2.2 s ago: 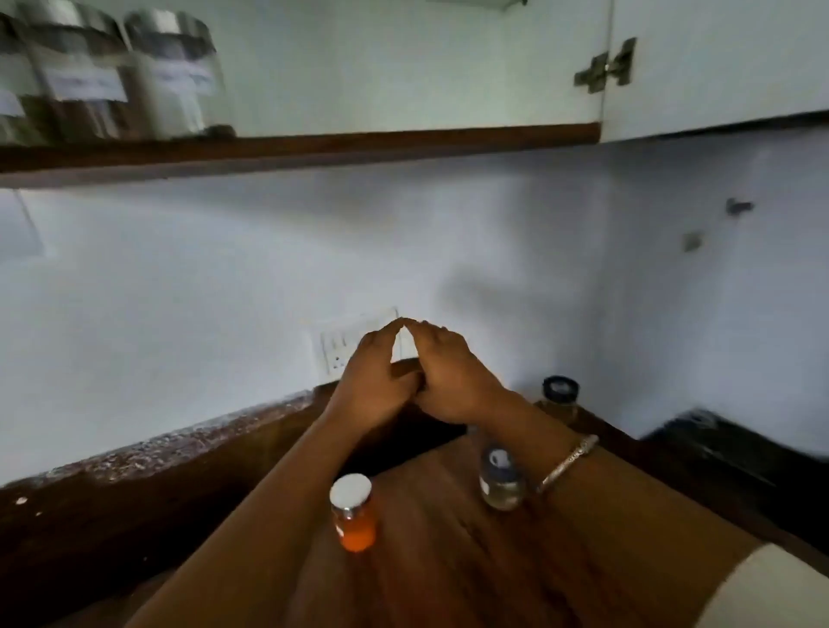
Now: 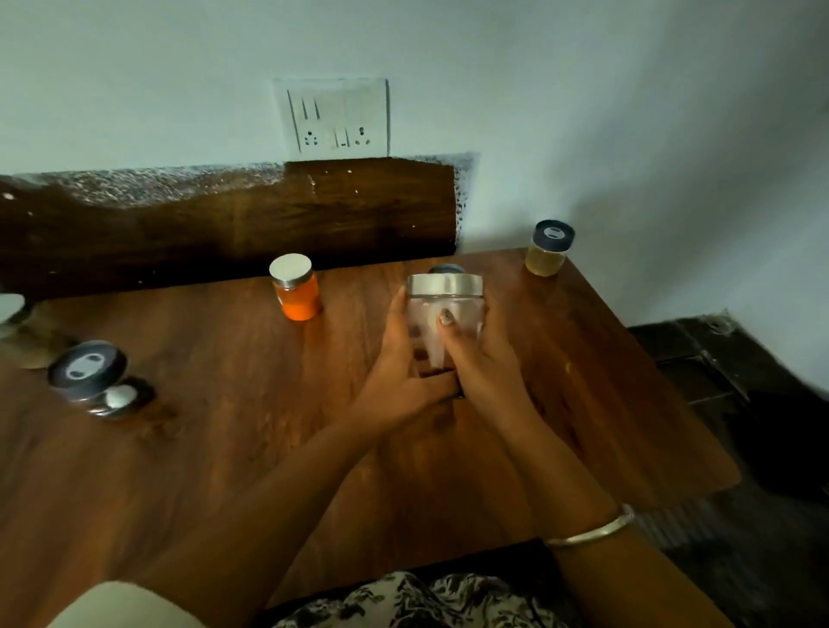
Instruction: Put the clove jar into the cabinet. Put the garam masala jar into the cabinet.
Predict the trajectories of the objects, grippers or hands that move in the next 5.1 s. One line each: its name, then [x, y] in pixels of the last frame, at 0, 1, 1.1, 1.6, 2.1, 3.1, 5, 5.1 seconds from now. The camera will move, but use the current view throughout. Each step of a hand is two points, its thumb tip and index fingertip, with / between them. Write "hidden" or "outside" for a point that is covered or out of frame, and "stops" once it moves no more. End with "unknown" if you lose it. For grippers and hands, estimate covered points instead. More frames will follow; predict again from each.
clove jar with silver lid: [446, 321] [253, 288] [233, 289] [178, 235] outside outside hidden hidden
garam masala jar with grey lid: [447, 271] [447, 271] [447, 271] [447, 271] [447, 271] hidden [446, 290] [446, 291]
left hand: [469, 380]/[415, 277] [273, 360]/[238, 255] [245, 360]/[206, 243] [188, 319]/[114, 165] outside outside [449, 307]/[429, 266] [453, 311]/[423, 264]
right hand: [432, 305]/[462, 275] [263, 346]/[279, 251] [230, 351]/[270, 247] [187, 315]/[223, 181] outside outside [446, 299]/[468, 258] [442, 306]/[468, 257]

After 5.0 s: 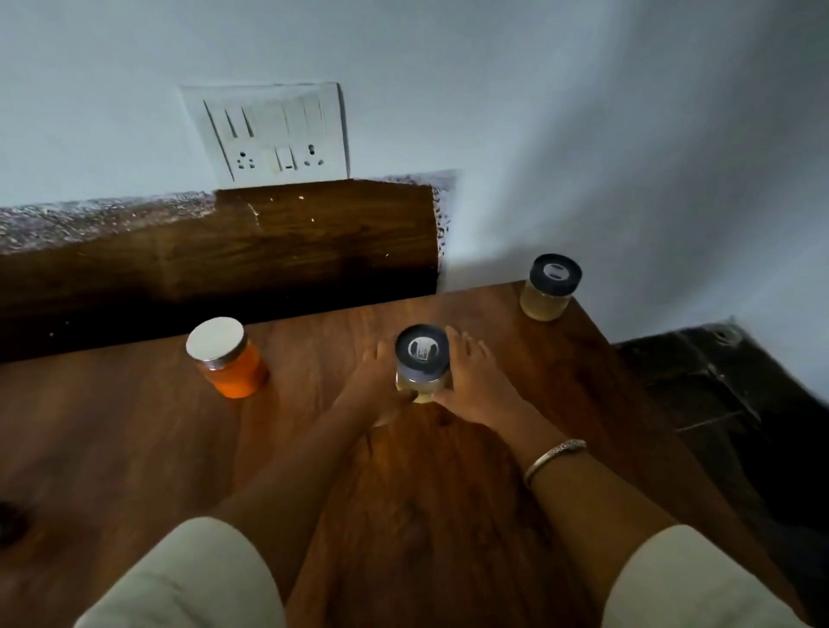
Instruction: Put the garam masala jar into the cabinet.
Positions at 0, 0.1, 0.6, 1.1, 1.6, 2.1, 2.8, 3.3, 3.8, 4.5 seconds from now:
garam masala jar with grey lid: [422, 363] [424, 360] [430, 364] [340, 370] outside outside outside hidden outside hidden
left hand: [425, 391]/[400, 332] [430, 394]/[392, 328] [431, 400]/[385, 332] [395, 417]/[298, 293] [55, 505]/[49, 370] outside outside outside outside unknown
right hand: [420, 386]/[449, 323] [416, 392]/[450, 319] [425, 386]/[462, 327] [311, 378]/[408, 310] [28, 494]/[129, 383] outside outside outside/[6, 350] outside unknown

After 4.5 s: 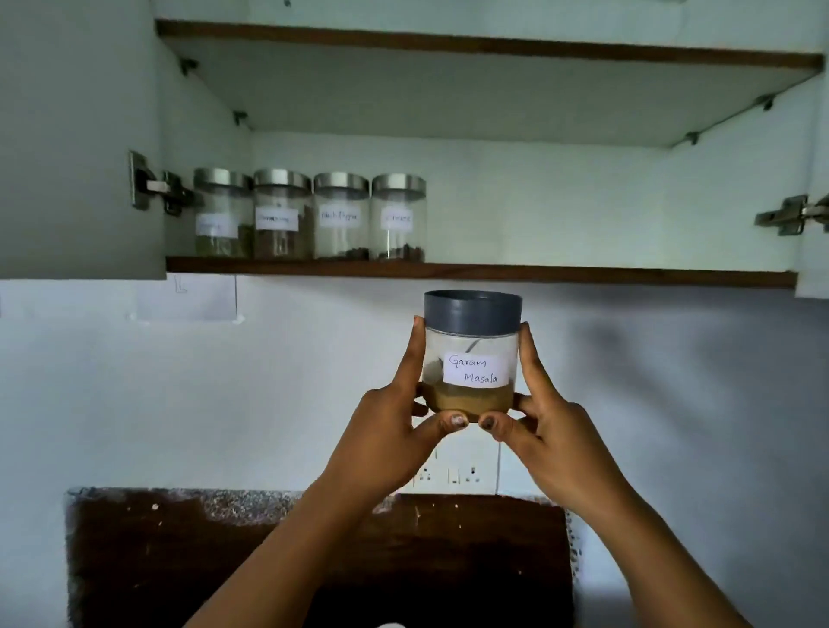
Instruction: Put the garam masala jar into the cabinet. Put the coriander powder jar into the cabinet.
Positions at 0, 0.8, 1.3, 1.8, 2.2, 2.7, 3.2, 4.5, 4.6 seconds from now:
garam masala jar with grey lid: [470, 355] [475, 219] [458, 226] stops
left hand: [474, 409]/[418, 312] [472, 251]/[452, 229] [455, 259]/[434, 223] [518, 362]/[519, 310] [669, 609]/[649, 531] outside/[673, 599] outside/[724, 619] outside/[510, 614] outside/[490, 619]
right hand: [472, 411]/[530, 324] [484, 249]/[504, 248] [457, 268]/[488, 245] [511, 363]/[522, 312] [643, 598]/[655, 542] outside/[748, 607] outside unknown

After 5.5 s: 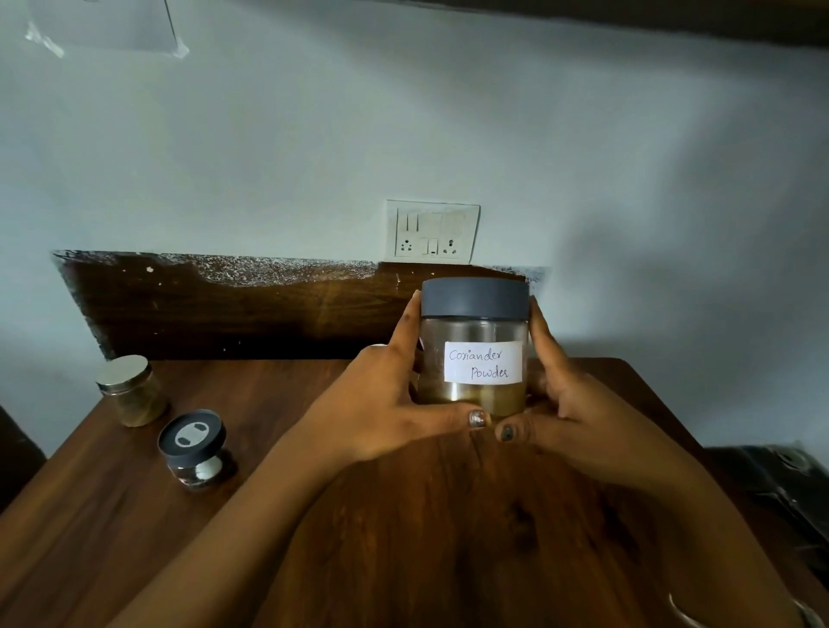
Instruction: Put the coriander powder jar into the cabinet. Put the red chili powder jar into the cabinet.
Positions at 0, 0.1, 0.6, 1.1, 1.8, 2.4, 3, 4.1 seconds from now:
coriander powder jar with grey lid: [474, 350] [492, 325] [625, 61] outside outside outside hidden hidden
left hand: [494, 414]/[438, 275] [501, 389]/[452, 259] [597, 146]/[565, 0] outside outside outside [387, 319]/[380, 286] [400, 381]/[355, 342]
right hand: [480, 419]/[525, 287] [499, 393]/[553, 274] [592, 165]/[693, 39] outside outside [505, 41]/outside [386, 330]/[385, 290] [379, 367]/[400, 344]

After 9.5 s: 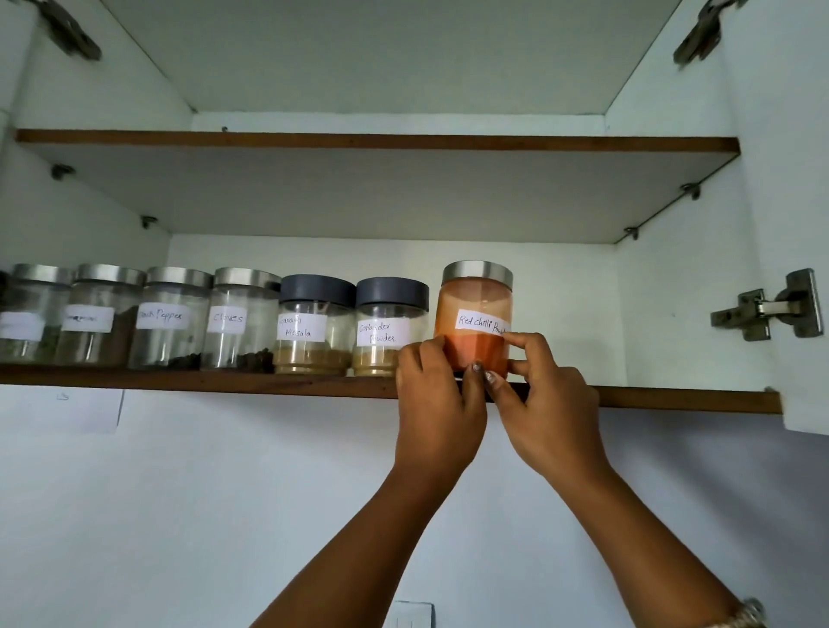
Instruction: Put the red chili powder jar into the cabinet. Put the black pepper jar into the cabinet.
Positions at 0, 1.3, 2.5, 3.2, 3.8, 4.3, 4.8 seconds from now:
red chili powder jar with silver lid: [473, 320] [454, 328] hidden hidden hidden hidden hidden
left hand: [473, 357]/[450, 332] [437, 502]/[433, 406] outside unknown
right hand: [472, 374]/[501, 336] [382, 505]/[425, 411] outside outside unknown

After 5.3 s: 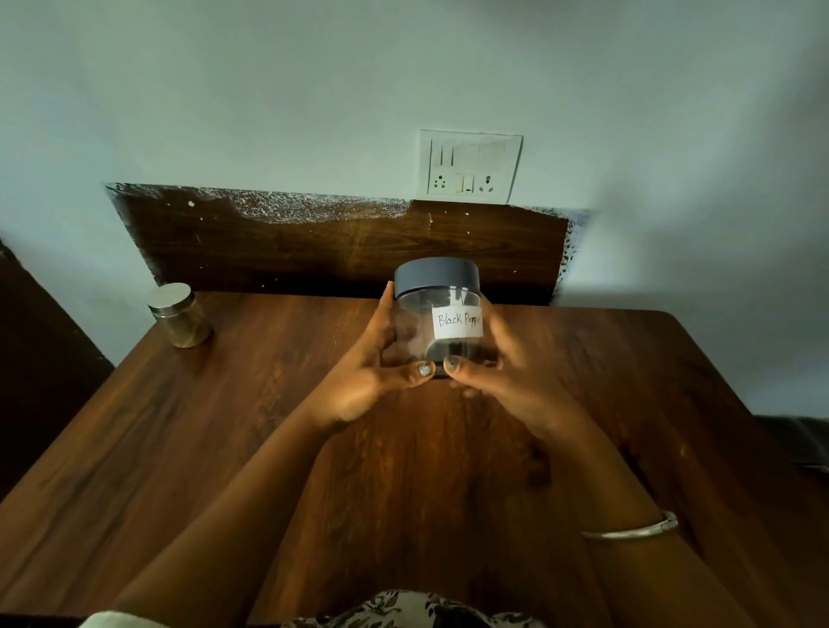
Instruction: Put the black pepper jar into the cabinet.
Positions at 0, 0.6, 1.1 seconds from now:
black pepper jar with grey lid: [439, 317] [460, 314] [530, 241]
left hand: [435, 376]/[396, 281] [434, 368]/[411, 277] [501, 298]/[479, 196]
right hand: [436, 366]/[462, 291] [473, 372]/[503, 274] [538, 298]/[586, 194]

